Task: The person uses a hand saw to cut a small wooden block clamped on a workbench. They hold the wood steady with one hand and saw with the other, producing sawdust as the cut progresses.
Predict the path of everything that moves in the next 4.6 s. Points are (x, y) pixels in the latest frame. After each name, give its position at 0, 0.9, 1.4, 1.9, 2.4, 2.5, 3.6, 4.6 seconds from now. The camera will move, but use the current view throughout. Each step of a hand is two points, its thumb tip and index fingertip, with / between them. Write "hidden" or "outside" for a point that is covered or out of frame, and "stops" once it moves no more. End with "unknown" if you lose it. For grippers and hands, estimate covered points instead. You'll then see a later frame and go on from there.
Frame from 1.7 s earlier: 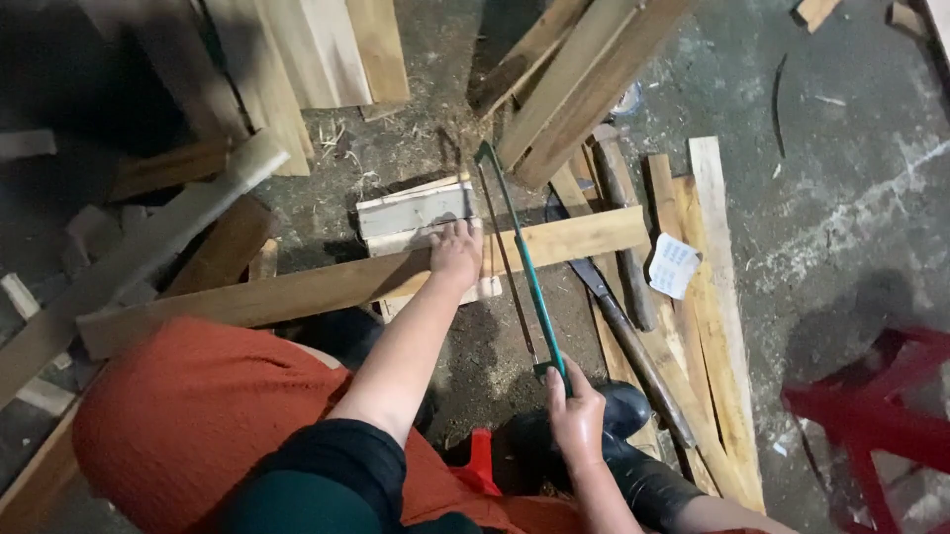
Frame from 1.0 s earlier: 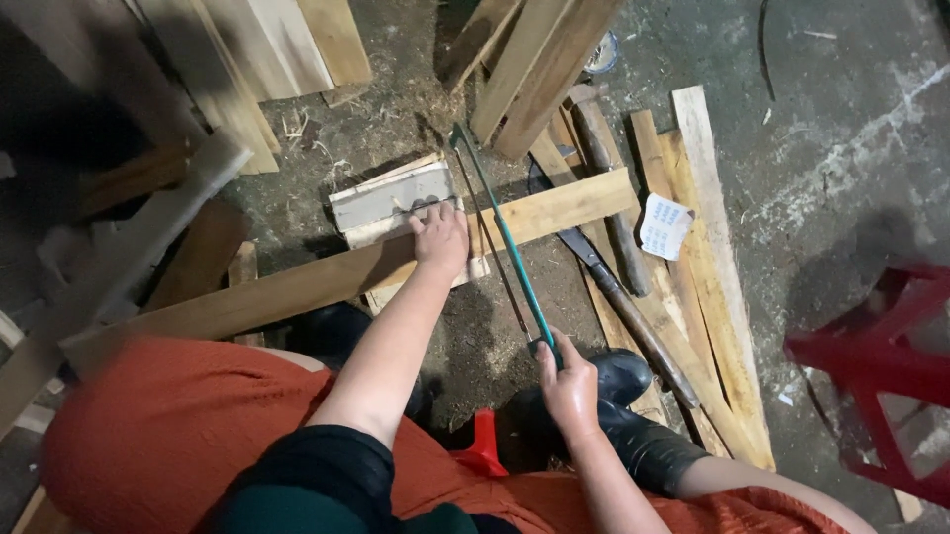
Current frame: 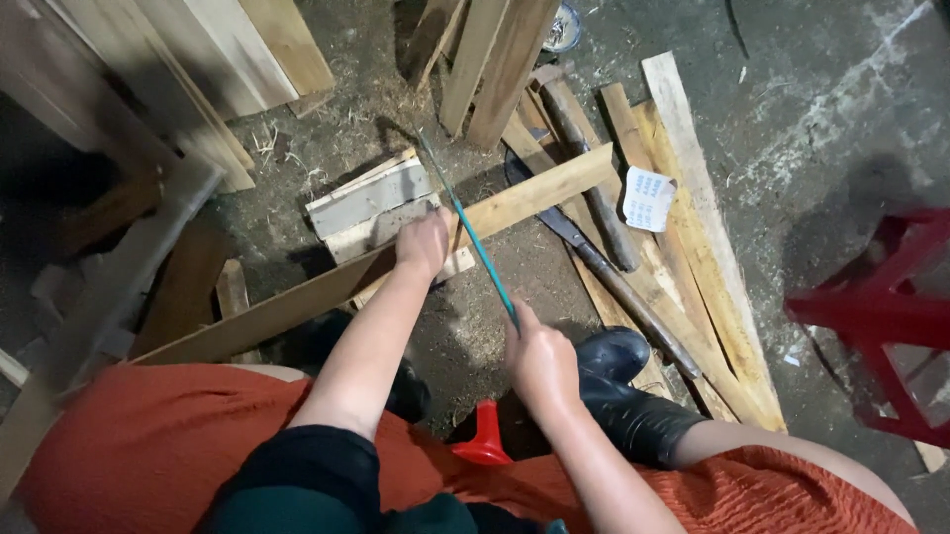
teal-framed hacksaw: (473, 237) (477, 217) (471, 221) (480, 218) (463, 209) (457, 211) (466, 201) (471, 222)
long light wooden plank: (371, 267) (384, 260) (386, 261) (394, 261) (373, 260) (367, 262) (356, 276) (343, 278)
left hand: (439, 237)/(438, 229) (438, 233)/(436, 230) (437, 233)/(438, 229) (451, 255)/(432, 203) (450, 244)/(422, 196) (447, 248)/(422, 201) (444, 234)/(437, 213) (443, 237)/(423, 212)
right hand: (503, 324)/(506, 307) (516, 293)/(519, 281) (505, 296)/(508, 285) (511, 292)/(512, 277) (510, 298)/(510, 283) (509, 304)/(510, 288) (503, 288)/(501, 280) (513, 317)/(506, 320)

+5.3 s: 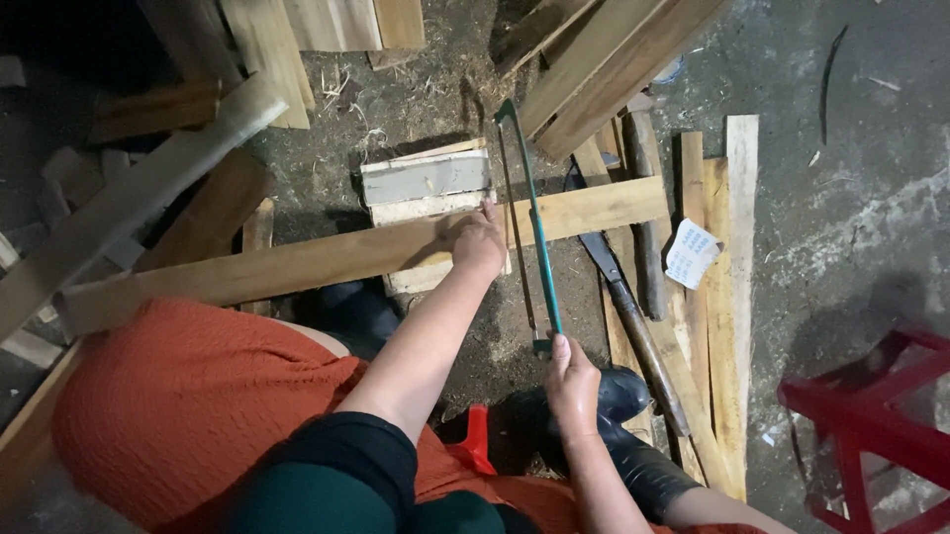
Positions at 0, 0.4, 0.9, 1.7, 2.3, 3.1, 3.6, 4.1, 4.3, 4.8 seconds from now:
teal-framed hacksaw: (537, 230) (534, 234) (532, 255) (535, 262) (542, 266) (556, 236) (538, 215) (528, 210) (530, 216) (527, 207)
long light wooden plank: (374, 251) (374, 254) (368, 255) (383, 241) (383, 233) stops
left hand: (494, 242)/(483, 208) (483, 246)/(488, 200) (479, 240)/(484, 195) (492, 220)/(487, 193) (478, 236)/(492, 192) (489, 229)/(489, 195) (497, 240)/(487, 190) (487, 225)/(489, 194) (490, 228)/(494, 196) (485, 222)/(491, 192)
right hand: (560, 339)/(546, 337) (556, 342)/(543, 346) (555, 363)/(553, 360) (553, 369)/(550, 370) (553, 369)/(545, 366) (583, 328)/(582, 308) (539, 328)/(546, 306) (531, 306)/(536, 287) (528, 317)/(534, 298) (527, 305)/(534, 287)

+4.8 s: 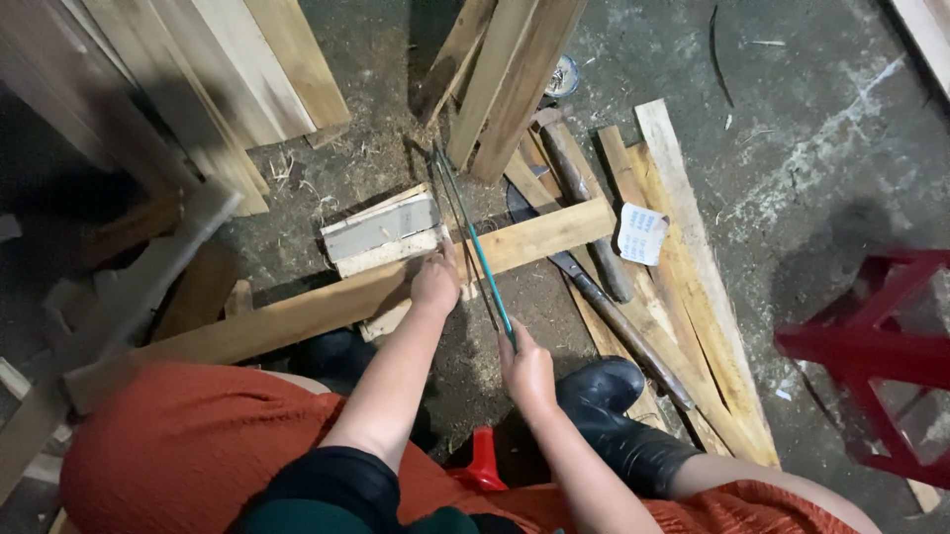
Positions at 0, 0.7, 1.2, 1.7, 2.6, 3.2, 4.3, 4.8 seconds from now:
long light wooden plank: (349, 300) (352, 289) (354, 290) (348, 294) (369, 284) (367, 286) (359, 293) (357, 295)
left hand: (445, 270)/(445, 242) (461, 282)/(446, 238) (449, 271)/(447, 238) (449, 263)/(443, 234) (439, 272)/(447, 230) (438, 274)/(448, 230) (443, 287)/(451, 235) (443, 281)/(450, 234)
right hand: (500, 337)/(503, 319) (510, 340)/(510, 322) (513, 349)/(511, 340) (512, 341)/(512, 349) (511, 331)/(516, 342) (510, 331)/(515, 344) (511, 341)/(517, 352) (513, 342)/(518, 355)

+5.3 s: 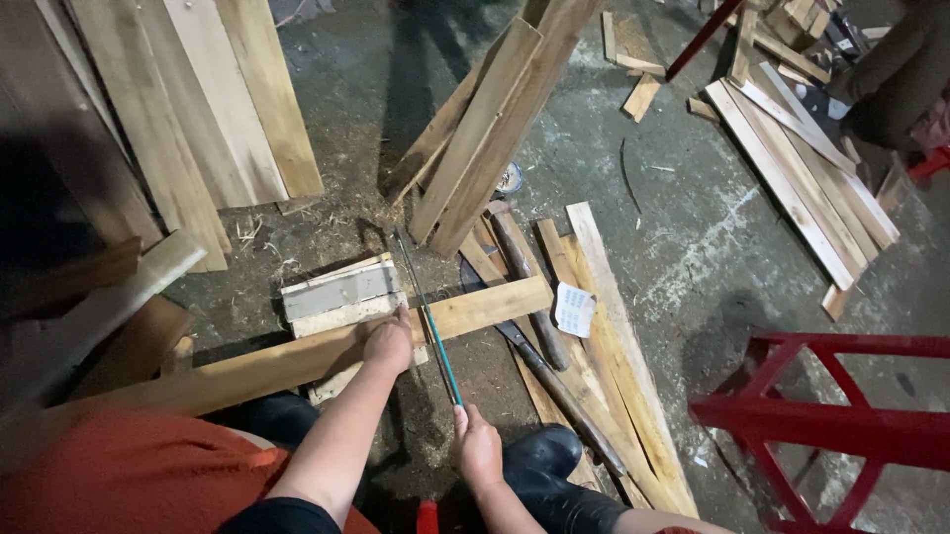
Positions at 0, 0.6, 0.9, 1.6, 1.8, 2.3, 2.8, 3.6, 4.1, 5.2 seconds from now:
long light wooden plank: (301, 360) (306, 360) (308, 359) (284, 371) (282, 371) (283, 370) (314, 364) (279, 382) (282, 386) (317, 361)
right hand: (456, 409)/(460, 422) (457, 412)/(461, 425) (457, 411)/(462, 425) (463, 416)/(464, 426) (466, 414)/(467, 427) (464, 413)/(466, 416) (462, 415)/(463, 412) (463, 423)/(464, 430) (469, 435)/(467, 447) (452, 428)/(454, 416)

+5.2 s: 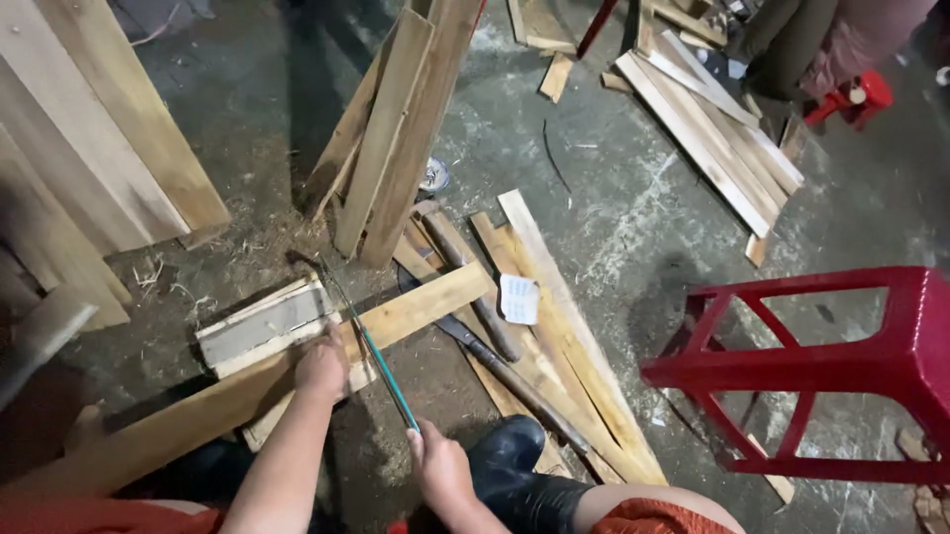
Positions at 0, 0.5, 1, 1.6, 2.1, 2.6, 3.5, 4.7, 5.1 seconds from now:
teal-framed hacksaw: (371, 349) (350, 298) (363, 336) (370, 337) (374, 343) (382, 344) (353, 281) (361, 319) (358, 318)
long light wooden plank: (252, 393) (263, 396) (211, 422) (214, 424) (208, 420) (215, 421) (205, 407) (197, 408) (223, 392)
left hand: (325, 359)/(326, 320) (320, 387)/(332, 330) (327, 375)/(328, 337) (331, 373)/(326, 343) (323, 363)/(322, 338) (329, 363)/(332, 349) (320, 353)/(319, 330) (319, 349)/(316, 327) (338, 356)/(318, 312)
right hand: (410, 435)/(411, 422) (386, 371)/(388, 366) (410, 424)/(416, 438) (412, 417)/(413, 418) (420, 432)/(418, 431) (426, 434)/(425, 430) (386, 351)/(388, 351) (399, 393)/(401, 388) (391, 391)/(398, 398)

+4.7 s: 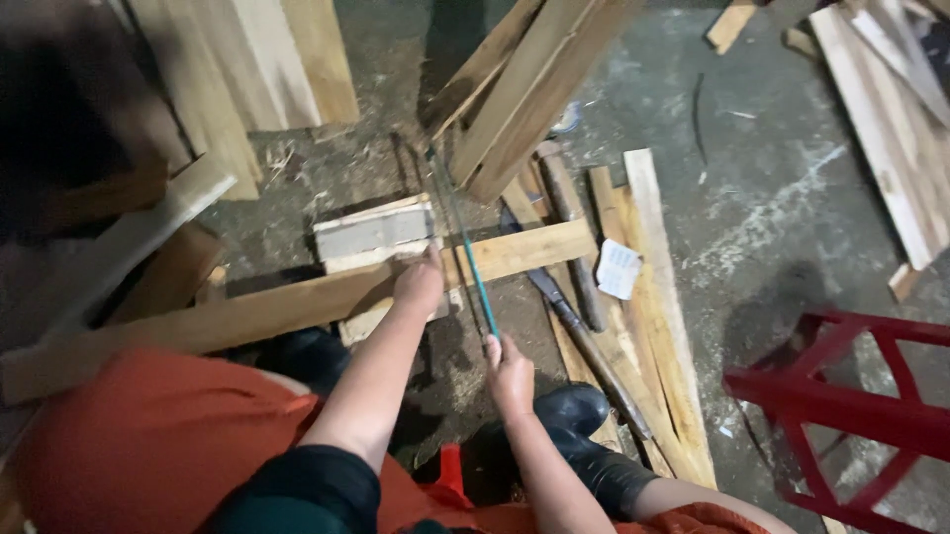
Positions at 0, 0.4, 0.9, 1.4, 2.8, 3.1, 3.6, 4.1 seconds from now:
long light wooden plank: (312, 301) (336, 292) (338, 287) (340, 286) stops

